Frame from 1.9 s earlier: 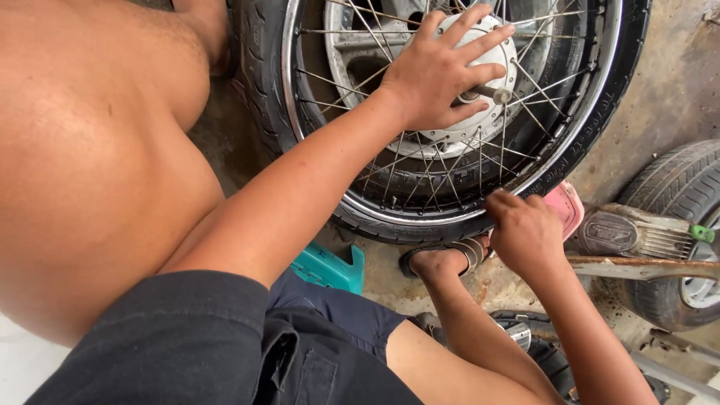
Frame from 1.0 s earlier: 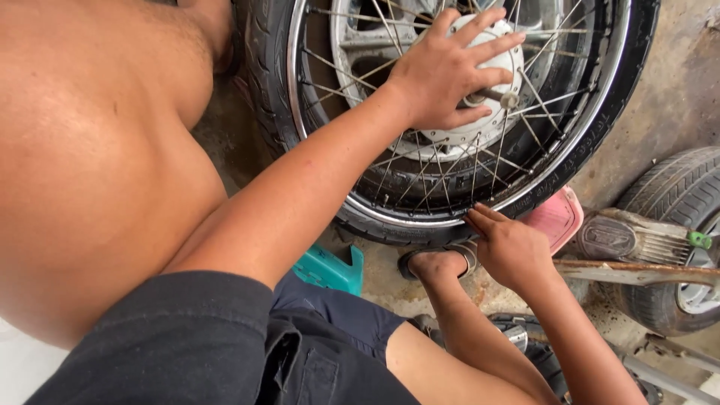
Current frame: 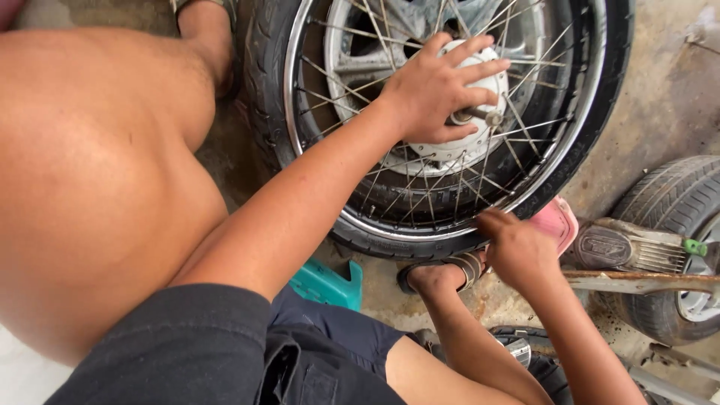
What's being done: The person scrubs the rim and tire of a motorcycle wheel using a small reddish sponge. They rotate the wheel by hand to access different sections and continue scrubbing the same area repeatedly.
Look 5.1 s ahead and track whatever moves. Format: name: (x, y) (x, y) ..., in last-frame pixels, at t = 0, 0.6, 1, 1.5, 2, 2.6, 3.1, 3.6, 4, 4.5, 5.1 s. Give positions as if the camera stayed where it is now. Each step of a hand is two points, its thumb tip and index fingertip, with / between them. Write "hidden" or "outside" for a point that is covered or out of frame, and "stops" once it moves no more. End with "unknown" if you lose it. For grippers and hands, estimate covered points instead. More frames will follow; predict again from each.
small reddish sponge: (484, 215) (499, 200) (492, 201) (490, 207) (487, 210) (485, 215) (485, 212) (471, 217) (501, 202) (483, 215) (504, 205)
left hand: (479, 126)/(495, 98) (480, 122)/(494, 93) (481, 122)/(495, 94) (480, 123)/(493, 98) (479, 121)/(491, 95) (480, 119)/(493, 89) (483, 123)/(491, 102) (477, 124)/(478, 102) (481, 118)/(487, 96) (482, 124)/(487, 105) (480, 124)/(486, 103)
right hand: (490, 238)/(479, 213) (500, 236)/(499, 194) (507, 230)/(488, 198) (508, 233)/(487, 201) (481, 230)/(483, 216) (489, 223)/(491, 210) (493, 224)/(492, 208) (486, 228)/(479, 216) (492, 218)/(490, 210) (489, 231)/(487, 213) (490, 229)/(487, 213)

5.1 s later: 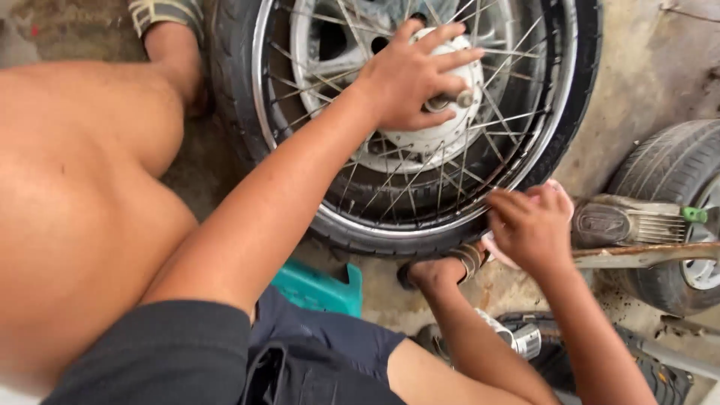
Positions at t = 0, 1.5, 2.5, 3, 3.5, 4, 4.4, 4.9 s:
small reddish sponge: (493, 195) (476, 203) (484, 202) (456, 217) (461, 208) (460, 208) (489, 197) (501, 188)
left hand: (457, 116)/(461, 93) (460, 109)/(468, 78) (457, 107)/(466, 80) (451, 109)/(462, 86) (460, 115)/(470, 86) (453, 130)/(474, 80) (458, 109)/(466, 78) (459, 101)/(464, 68)
right hand: (481, 220)/(476, 204) (469, 219)/(465, 211) (488, 222)/(484, 201) (458, 228)/(460, 213) (458, 216)/(461, 216) (465, 217)/(466, 216) (479, 212)/(474, 203) (491, 208)/(481, 203)

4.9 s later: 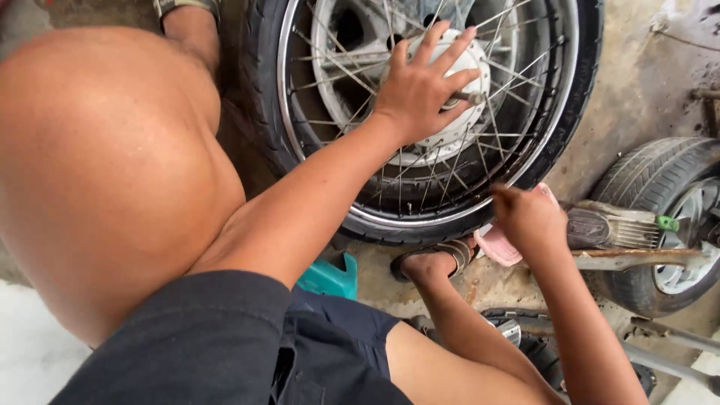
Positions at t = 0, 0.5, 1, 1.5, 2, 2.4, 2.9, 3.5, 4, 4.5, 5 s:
small reddish sponge: (497, 189) (487, 194) (475, 203) (495, 188) (470, 202) (468, 203) (478, 207) (501, 183) (498, 182) (479, 200) (444, 215)
right hand: (487, 207)/(478, 202) (486, 205)/(485, 196) (482, 209)/(479, 203) (490, 201)/(486, 196) (485, 208)/(477, 203) (482, 210)/(475, 204) (495, 201)/(487, 196) (500, 200)/(501, 182) (498, 202)/(487, 186) (480, 216)/(466, 206) (459, 223)/(448, 216)

